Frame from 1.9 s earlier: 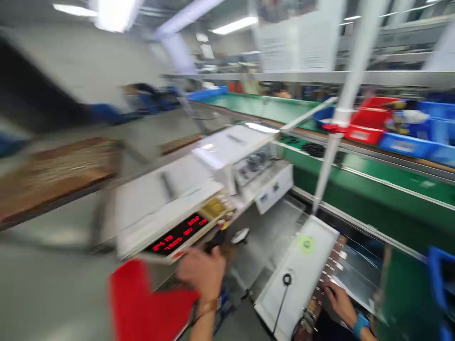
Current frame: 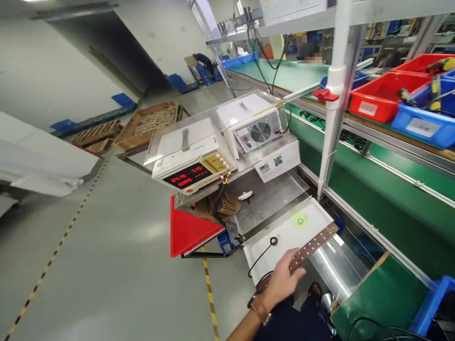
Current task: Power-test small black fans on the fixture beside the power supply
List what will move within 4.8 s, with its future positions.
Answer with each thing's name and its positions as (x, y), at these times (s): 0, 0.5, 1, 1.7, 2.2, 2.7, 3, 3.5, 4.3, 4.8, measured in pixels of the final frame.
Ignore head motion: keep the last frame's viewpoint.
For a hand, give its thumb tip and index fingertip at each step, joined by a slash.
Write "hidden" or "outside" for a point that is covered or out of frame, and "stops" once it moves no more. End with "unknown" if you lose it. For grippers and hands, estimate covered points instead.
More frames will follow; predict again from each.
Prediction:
black fan housing: hidden (232, 268) (212, 265) (237, 249) (235, 247) (235, 245) (234, 244) (231, 244) (220, 228) (220, 224)
round motor coil with black cable: (274, 242) (274, 242) (273, 243) (258, 256) (259, 252) (259, 250) hidden hidden hidden hidden
left hand: (300, 271)/(298, 249) (238, 278)/(238, 255) (214, 270)/(215, 258) (241, 255)/(238, 241) (243, 254)/(240, 239) (240, 253)/(239, 237) (237, 256)/(241, 235) (234, 255)/(236, 236) (221, 237)/(221, 221) (217, 232)/(217, 225)

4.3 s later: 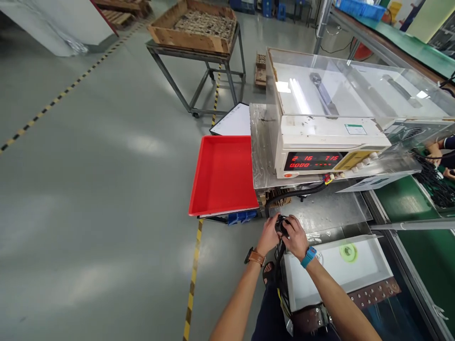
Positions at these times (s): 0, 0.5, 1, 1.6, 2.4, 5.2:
black fan housing: (282, 225) (281, 219) (289, 217) (321, 230) (322, 237) hidden
left hand: (276, 234)/(280, 214) (275, 226)/(272, 215) (280, 231)/(281, 233) (312, 232)/(317, 226) (318, 253)/(316, 256) (315, 194)/(296, 175)
right hand: (282, 231)/(280, 222) (279, 224)/(278, 217) (286, 221)/(291, 207) (320, 229)/(322, 222) (328, 243)/(328, 235) unknown

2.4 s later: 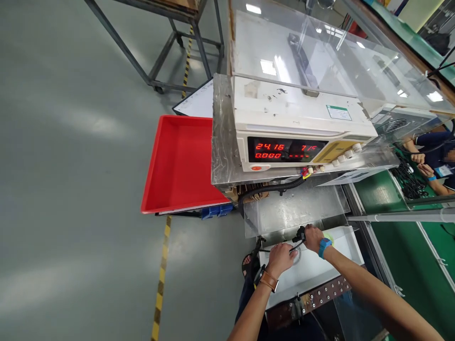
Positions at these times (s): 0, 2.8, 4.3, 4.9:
black fan housing: (301, 234) hidden hidden (292, 231)
left hand: (295, 252)/(293, 255) (291, 192)/(268, 169) (286, 192)/(268, 169) (289, 200)/(273, 175)

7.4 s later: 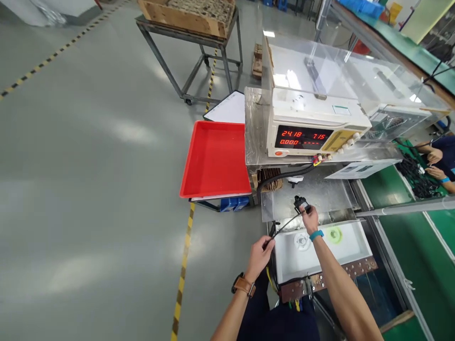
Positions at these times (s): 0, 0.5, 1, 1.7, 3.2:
left hand: (273, 241)/(272, 248) (282, 249)/(281, 248) (287, 248)/(290, 244) (266, 259)/(269, 250) (306, 332)/outside
right hand: (302, 207)/(306, 208) (310, 217)/(314, 209) (335, 298)/(325, 297) (295, 290)/(288, 278) (304, 317)/(301, 320)

